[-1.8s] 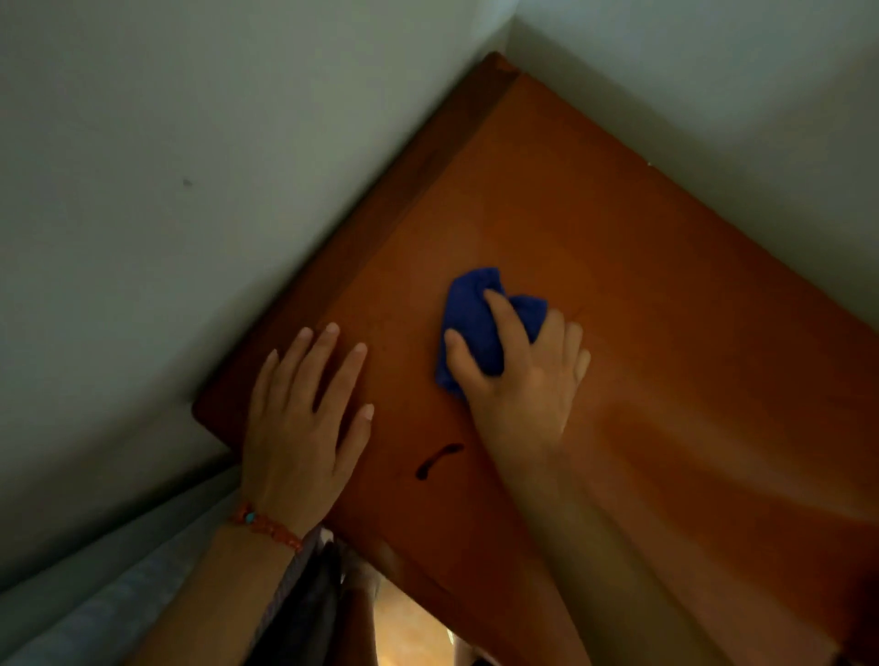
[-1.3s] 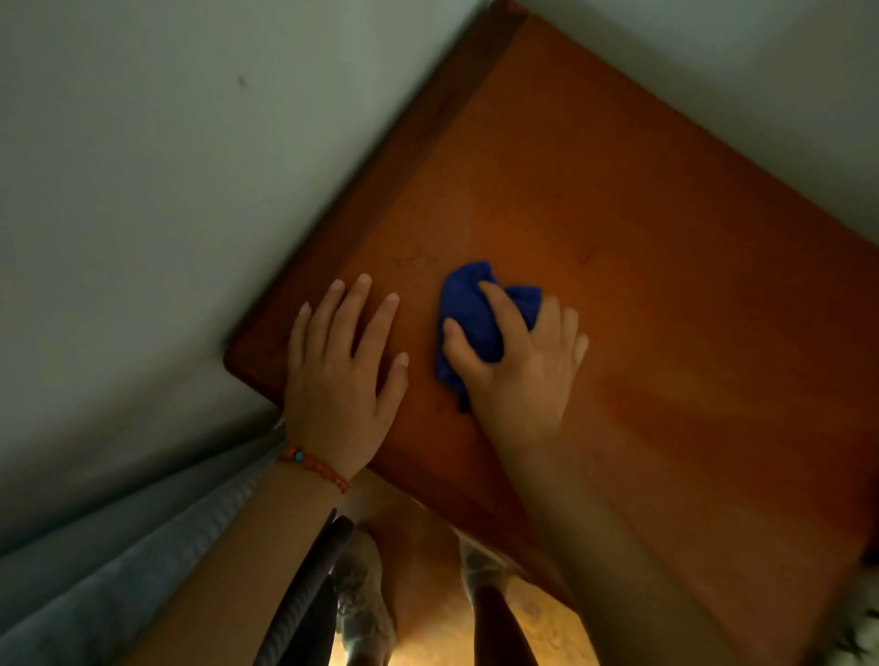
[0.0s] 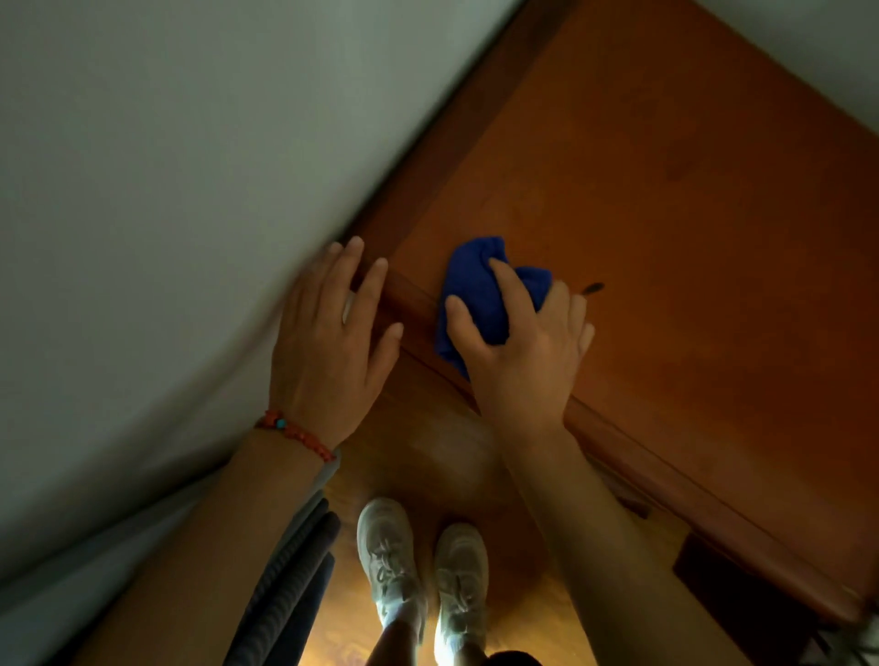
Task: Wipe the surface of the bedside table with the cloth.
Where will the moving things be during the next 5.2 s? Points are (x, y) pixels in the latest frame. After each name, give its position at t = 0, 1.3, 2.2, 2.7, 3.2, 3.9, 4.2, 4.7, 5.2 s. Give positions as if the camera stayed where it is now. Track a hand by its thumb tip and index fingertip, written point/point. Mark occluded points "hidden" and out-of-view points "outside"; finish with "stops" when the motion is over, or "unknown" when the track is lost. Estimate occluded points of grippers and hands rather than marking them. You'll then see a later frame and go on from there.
blue cloth: (482, 295) (571, 41) (539, 71) (541, 71) (436, 190) (429, 214) (444, 253) (706, 267) outside
left hand: (396, 311)/(374, 255) (536, 204)/(508, 156) (534, 207)/(498, 158) (515, 265)/(478, 215) (461, 298)/(426, 253) (376, 360)/(336, 328) (409, 362)/(367, 329) (563, 354)/(473, 321) outside
right hand: (454, 295)/(494, 261) (549, 29)/(571, 11) (525, 62)/(525, 42) (515, 64)/(534, 36) (420, 192)/(429, 156) (401, 230)/(422, 189) (418, 266)/(438, 218) (669, 296)/(702, 207) outside

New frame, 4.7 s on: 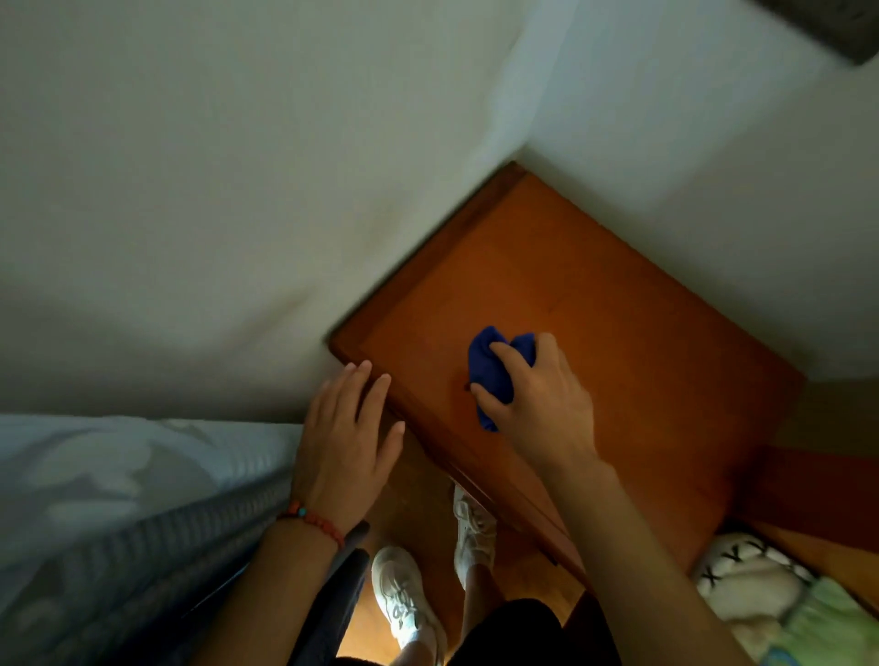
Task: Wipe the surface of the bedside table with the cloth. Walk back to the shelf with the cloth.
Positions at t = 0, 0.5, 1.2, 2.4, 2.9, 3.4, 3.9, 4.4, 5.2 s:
blue cloth: (496, 371) (732, 462) outside hidden hidden hidden hidden hidden hidden
left hand: (403, 404)/(380, 385) (581, 439)/(510, 414) outside/(741, 392) unknown
right hand: (475, 383)/(497, 340) (698, 491)/(743, 441) outside unknown

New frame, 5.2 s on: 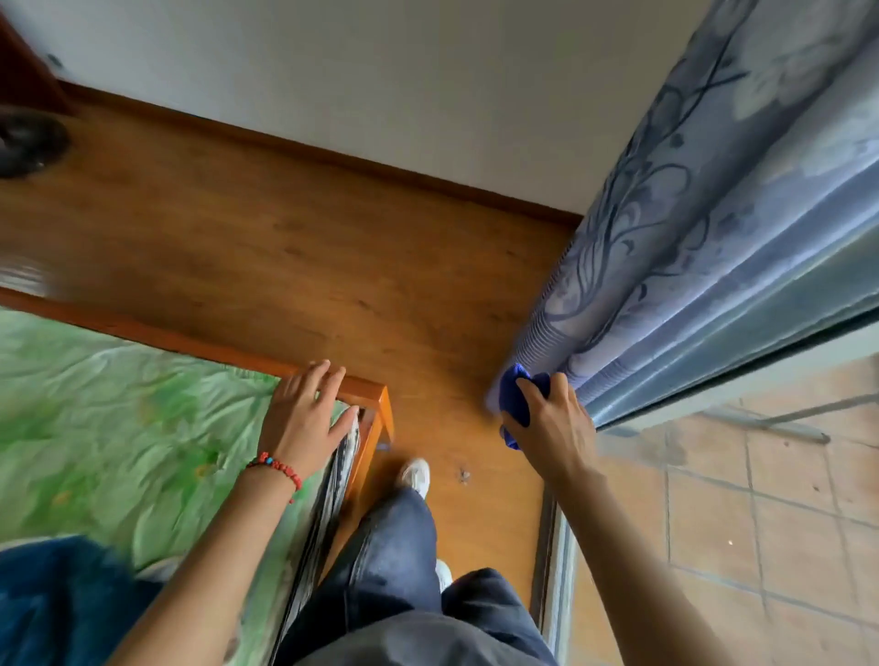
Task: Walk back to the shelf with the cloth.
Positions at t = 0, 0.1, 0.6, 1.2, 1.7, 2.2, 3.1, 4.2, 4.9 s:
blue cloth: (518, 400) (512, 363) (483, 203) (373, 115) (303, 98) (161, 53) outside outside outside
left hand: (352, 405)/(334, 388) (357, 366)/(338, 352) (332, 236)/(313, 237) (285, 176)/(262, 195) (244, 169)/(224, 193) (77, 125)/(61, 151) outside outside outside
right hand: (508, 422)/(523, 395) (505, 390)/(517, 364) (472, 208)/(484, 188) (372, 122)/(365, 106) (306, 107)/(293, 91) (173, 67)/(160, 51) outside outside outside

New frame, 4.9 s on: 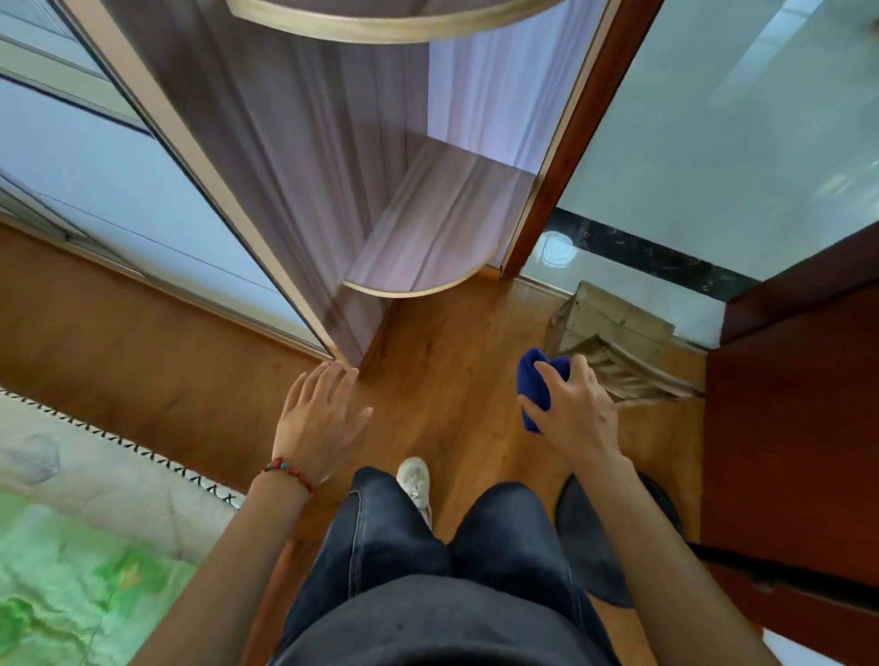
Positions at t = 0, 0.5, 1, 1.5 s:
blue cloth: (537, 384) (477, 291) (434, 254) (421, 258)
left hand: (366, 407)/(346, 386) (359, 326)/(333, 332) (374, 315)/(351, 324) (363, 318)/(342, 317)
right hand: (526, 406)/(543, 375) (472, 309)/(478, 282) (427, 259)/(432, 242) (415, 256)/(417, 242)

